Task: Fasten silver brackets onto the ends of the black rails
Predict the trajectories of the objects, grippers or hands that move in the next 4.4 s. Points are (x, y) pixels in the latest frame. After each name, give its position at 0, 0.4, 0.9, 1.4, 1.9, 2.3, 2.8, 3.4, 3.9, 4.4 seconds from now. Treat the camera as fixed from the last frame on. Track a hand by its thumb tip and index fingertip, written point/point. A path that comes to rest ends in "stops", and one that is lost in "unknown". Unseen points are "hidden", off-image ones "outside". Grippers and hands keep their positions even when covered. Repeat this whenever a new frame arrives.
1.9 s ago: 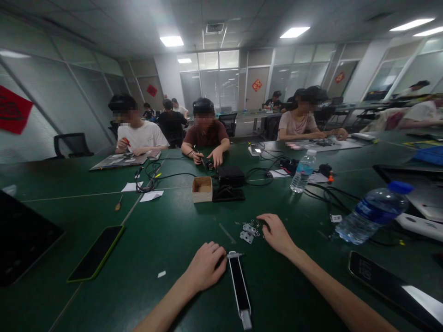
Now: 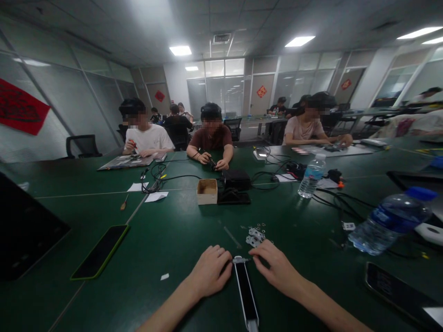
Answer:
right hand: (256, 257)/(247, 256) (254, 258)/(247, 259) (253, 261)/(247, 262) (248, 265)/(242, 258) (270, 227)/(263, 221) (267, 224)/(263, 224) (262, 226)/(260, 228) (257, 252)/(251, 254) (255, 256)/(247, 256) (253, 261)/(248, 259)

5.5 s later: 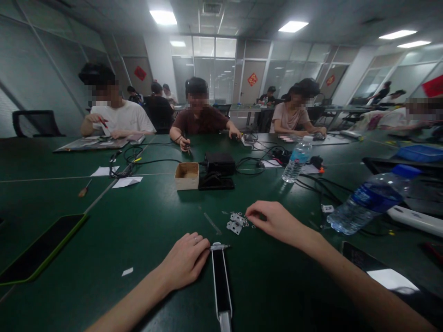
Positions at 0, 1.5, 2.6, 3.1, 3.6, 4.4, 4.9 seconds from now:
right hand: (249, 221)/(246, 221) (234, 246)/(229, 247) (229, 252)/(227, 250) (242, 228)/(239, 227) (236, 227)/(237, 224) (238, 224)/(234, 221) (244, 212)/(241, 213)

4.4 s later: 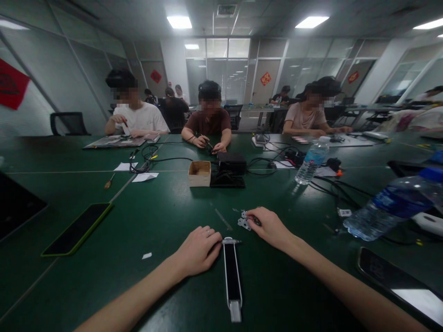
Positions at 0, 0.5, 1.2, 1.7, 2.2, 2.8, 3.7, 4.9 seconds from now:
pair of silver bracket plates: (245, 220) (251, 213) (271, 216) stops
right hand: (248, 221)/(245, 217) (255, 209)/(252, 209) (272, 214)/(269, 215) (252, 218)/(250, 219) (245, 236)/(242, 239) (243, 240)/(240, 244) (243, 246)/(240, 245) (239, 246)/(236, 243)

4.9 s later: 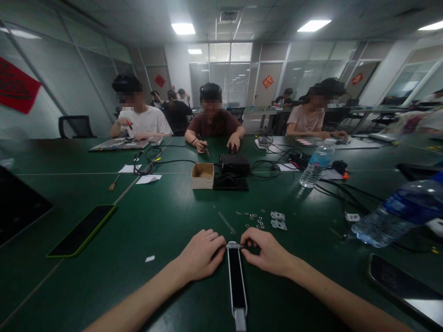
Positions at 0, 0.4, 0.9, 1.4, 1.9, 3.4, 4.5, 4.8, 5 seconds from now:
right hand: (244, 250)/(240, 247) (242, 252)/(239, 247) (243, 251)/(240, 248) (244, 251)/(241, 248) (244, 253)/(241, 247) (265, 238)/(267, 239) (249, 243)/(242, 243) (248, 248)/(243, 248) (248, 253)/(245, 247)

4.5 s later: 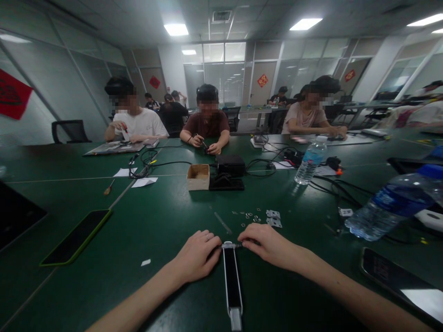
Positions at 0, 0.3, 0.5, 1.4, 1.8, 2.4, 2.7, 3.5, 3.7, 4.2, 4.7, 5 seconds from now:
right hand: (244, 243)/(237, 243) (243, 248)/(239, 248) (243, 252)/(241, 247) (255, 254)/(254, 256) (262, 262)/(259, 260) (243, 248)/(238, 245) (243, 249)/(237, 247) (239, 250)/(234, 245) (238, 251)/(234, 246) (240, 250)/(235, 245) (257, 217)/(252, 213) (257, 220)/(256, 220)

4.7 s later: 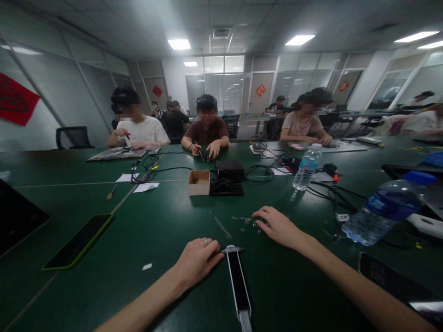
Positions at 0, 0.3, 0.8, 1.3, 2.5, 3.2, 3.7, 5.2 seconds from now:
right hand: (256, 222)/(252, 218) (257, 225)/(256, 225) (259, 225)/(259, 227) (228, 257)/(227, 263) (246, 246)/(245, 252) (244, 245)/(242, 248) (257, 225)/(256, 226) (240, 251)/(241, 253)

